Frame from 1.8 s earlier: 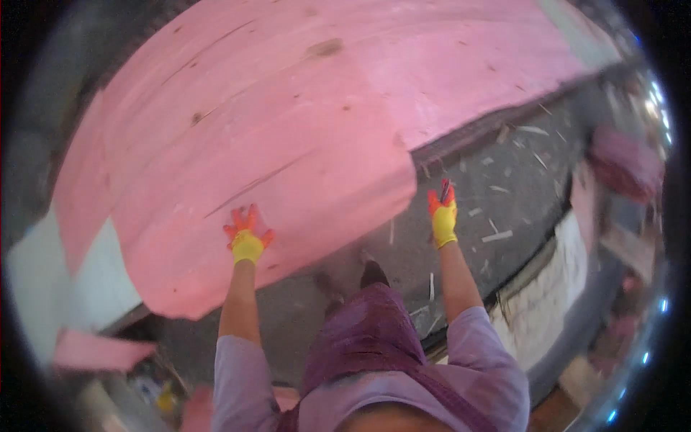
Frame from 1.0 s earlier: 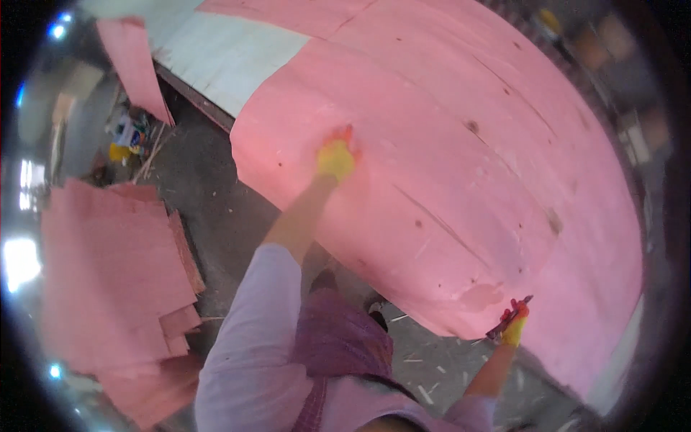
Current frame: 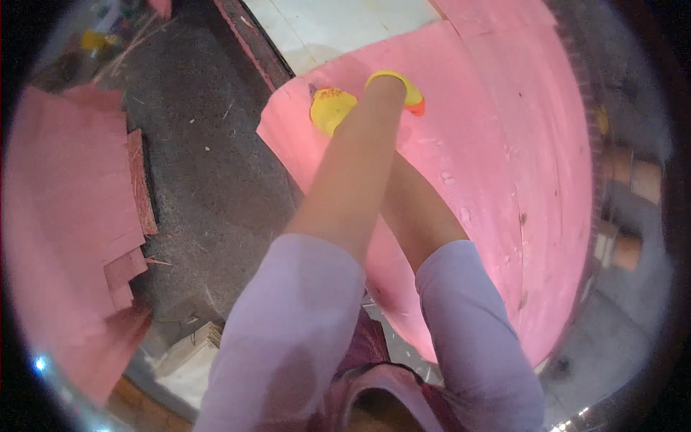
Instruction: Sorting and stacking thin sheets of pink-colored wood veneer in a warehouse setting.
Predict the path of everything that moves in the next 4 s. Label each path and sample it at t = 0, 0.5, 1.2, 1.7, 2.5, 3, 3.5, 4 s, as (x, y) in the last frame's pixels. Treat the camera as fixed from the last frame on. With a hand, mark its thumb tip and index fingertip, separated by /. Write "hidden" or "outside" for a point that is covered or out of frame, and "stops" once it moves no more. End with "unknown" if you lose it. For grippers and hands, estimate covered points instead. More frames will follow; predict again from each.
small dark utility knife: (314, 93) (400, 228) (432, 317) (450, 361) (471, 311) (391, 337) (631, 350) outside
wide pink veneer offcut with knots: (308, 157) (308, 157) (308, 157) (308, 157) (366, 335) (314, 321) (595, 23) outside
left hand: (425, 121)/(408, 109) (386, 146)/(385, 117) (381, 252)/(411, 237) (372, 228)/(381, 219) (320, 309)/(331, 302) (371, 364)/(402, 371) unknown
right hand: (318, 101)/(324, 99) (399, 241)/(404, 240) (432, 326)/(433, 324) (447, 359)/(450, 359) (462, 312)/(467, 309) (381, 345)/(392, 325) unknown

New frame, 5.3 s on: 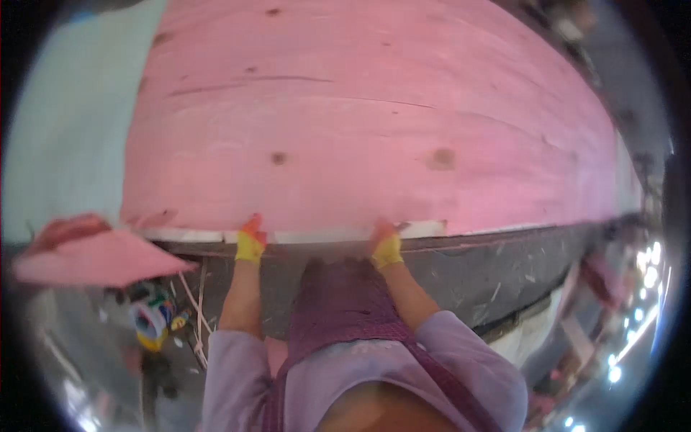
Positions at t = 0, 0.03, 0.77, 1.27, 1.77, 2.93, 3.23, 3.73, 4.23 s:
small dark utility knife: (397, 228) (398, 228) (396, 233) (264, 220) (134, 212) (423, 274) (409, 339) (393, 376) (454, 336)
narrow pink veneer strip: hidden hidden hidden (58, 251) (70, 246) (299, 312) (282, 383) outside (376, 363)
left hand: (254, 218)/(255, 215) (256, 219)/(257, 216) (269, 213)/(274, 223) (109, 246)/(102, 228) (116, 242)/(118, 240) (105, 260)/(98, 249) (257, 326)/(230, 297) (355, 343)/(368, 328) (353, 365)/(350, 343)
right hand: (381, 222)/(380, 222) (383, 223)/(382, 222) (389, 211)/(388, 221) (251, 229)/(249, 217) (130, 220)/(137, 218) (409, 270)/(408, 271) (396, 328)/(398, 324) (392, 374)/(406, 350) (471, 327)/(477, 312)

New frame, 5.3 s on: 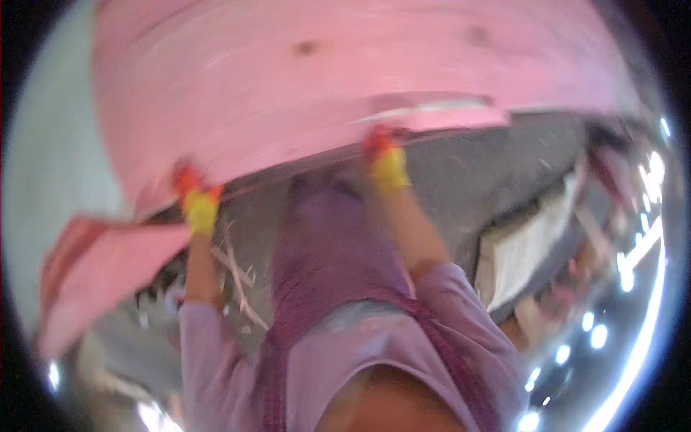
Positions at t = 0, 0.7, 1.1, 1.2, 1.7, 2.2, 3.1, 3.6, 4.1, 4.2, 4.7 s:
small dark utility knife: (387, 136) (373, 118) (362, 114) (364, 114) (417, 182) (332, 367) (336, 399) (356, 363) (409, 334) (416, 330) (438, 327)
narrow pink veneer strip: (324, 140) (357, 124) (346, 115) (353, 116) hidden hidden hidden hidden hidden hidden hidden
pink veneer sheet with ragged end: hidden (467, 362) (467, 362) (467, 362) (467, 362) (467, 362) (362, 421) (402, 385) (440, 362) (446, 358) (467, 343)
left hand: (219, 184)/(194, 166) (208, 169)/(180, 159) (217, 171)/(204, 155) (246, 175)/(249, 150) (259, 134)/(277, 119) (368, 116)/(372, 113) (348, 365)/(344, 362) (382, 347)/(389, 344) (429, 337)/(434, 335) (436, 331)/(442, 329) (458, 320)/(463, 322)
right hand: (388, 129)/(382, 136) (365, 115)/(359, 123) (359, 118)/(354, 128) (360, 118)/(359, 126) (400, 192)/(399, 184) (337, 370)/(339, 370) (347, 396)/(345, 392) (362, 360)/(363, 360) (413, 332)/(405, 336) (421, 330)/(411, 332) (443, 327)/(436, 325)

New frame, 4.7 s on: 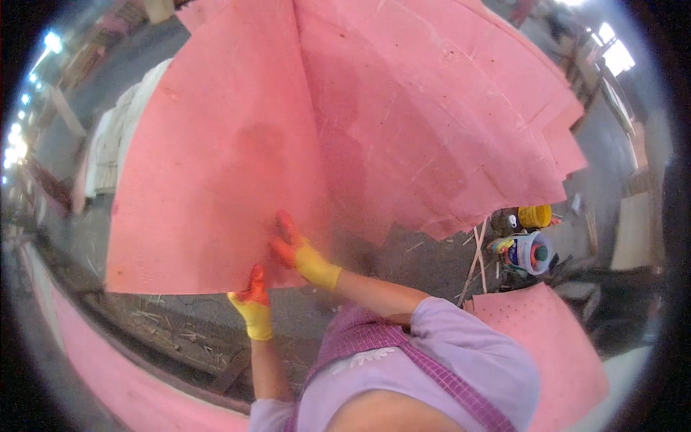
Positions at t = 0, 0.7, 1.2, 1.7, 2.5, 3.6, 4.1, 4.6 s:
small dark utility knife: (283, 229) (298, 287) (319, 280) (325, 252) (155, 166) (110, 31) (144, 16) (110, 44)
pink veneer sheet with ragged end: (221, 167) (168, 233) (182, 277) (212, 285) (164, 244) (91, 91) (128, 76) (112, 99)
left hand: (255, 273)/(243, 264) (184, 327)/(176, 321) (177, 315)/(166, 314) (170, 316)/(163, 315) (97, 302)/(97, 297) (39, 108)/(35, 106) (64, 77)/(65, 75) (53, 117)/(54, 113)
right hand: (277, 246)/(284, 219) (294, 287)/(289, 283) (314, 291)/(313, 276) (310, 247)/(316, 260) (142, 169)/(145, 173) (109, 13)/(108, 16) outside/(142, 1) (109, 26)/(111, 27)

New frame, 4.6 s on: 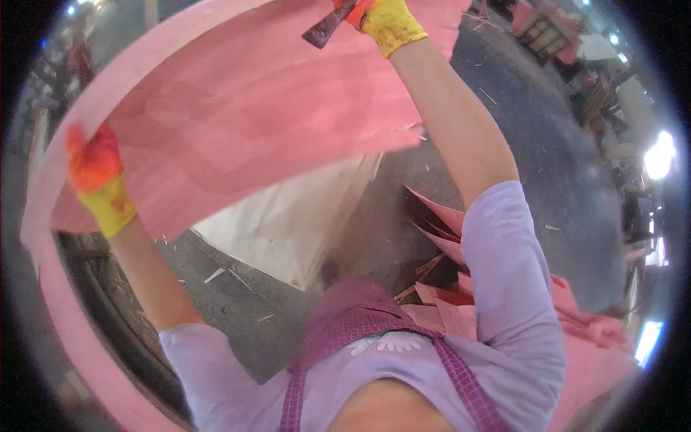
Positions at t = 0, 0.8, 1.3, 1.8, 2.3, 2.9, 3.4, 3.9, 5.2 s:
small dark utility knife: (329, 24) (400, 260) (431, 363) (458, 409) (569, 398) (530, 412) (496, 430) outside outside
pink veneer sheet with ragged end: (243, 108) (292, 183) stops
pink veneer sheet with a split: (588, 373) (588, 373) (588, 373) (588, 373) (588, 373) (510, 397) (491, 420) (456, 427) (425, 417)
left hand: (79, 143)/(87, 123) (313, 283)/(318, 284) (331, 296)/(331, 293) (345, 313)/(344, 309) (365, 345)/(363, 336) (549, 387)/(548, 376) (480, 410)/(481, 408) (423, 419)/(424, 414) outside
right hand: outside (393, 269)/(390, 268) (427, 363)/(427, 362) (457, 405)/(464, 400) (557, 403)/(559, 399) (527, 415)/(529, 411) outside/(504, 424) outside outside

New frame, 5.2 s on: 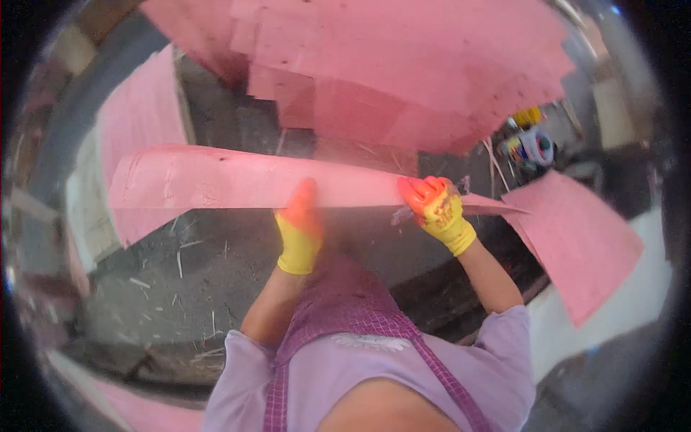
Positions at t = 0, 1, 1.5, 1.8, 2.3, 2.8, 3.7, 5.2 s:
small dark utility knife: (421, 205) (176, 124) (114, 110) (243, 155) (352, 211) (400, 221) hidden (583, 358)
pink veneer sheet with a split: (308, 181) (75, 192) (129, 172) (138, 148) (138, 148) (138, 148) (138, 148) hidden
broad pink veneer sheet: (421, 59) (421, 59) (421, 59) (421, 59) (421, 59) (412, 10) (463, 123) (598, 250)

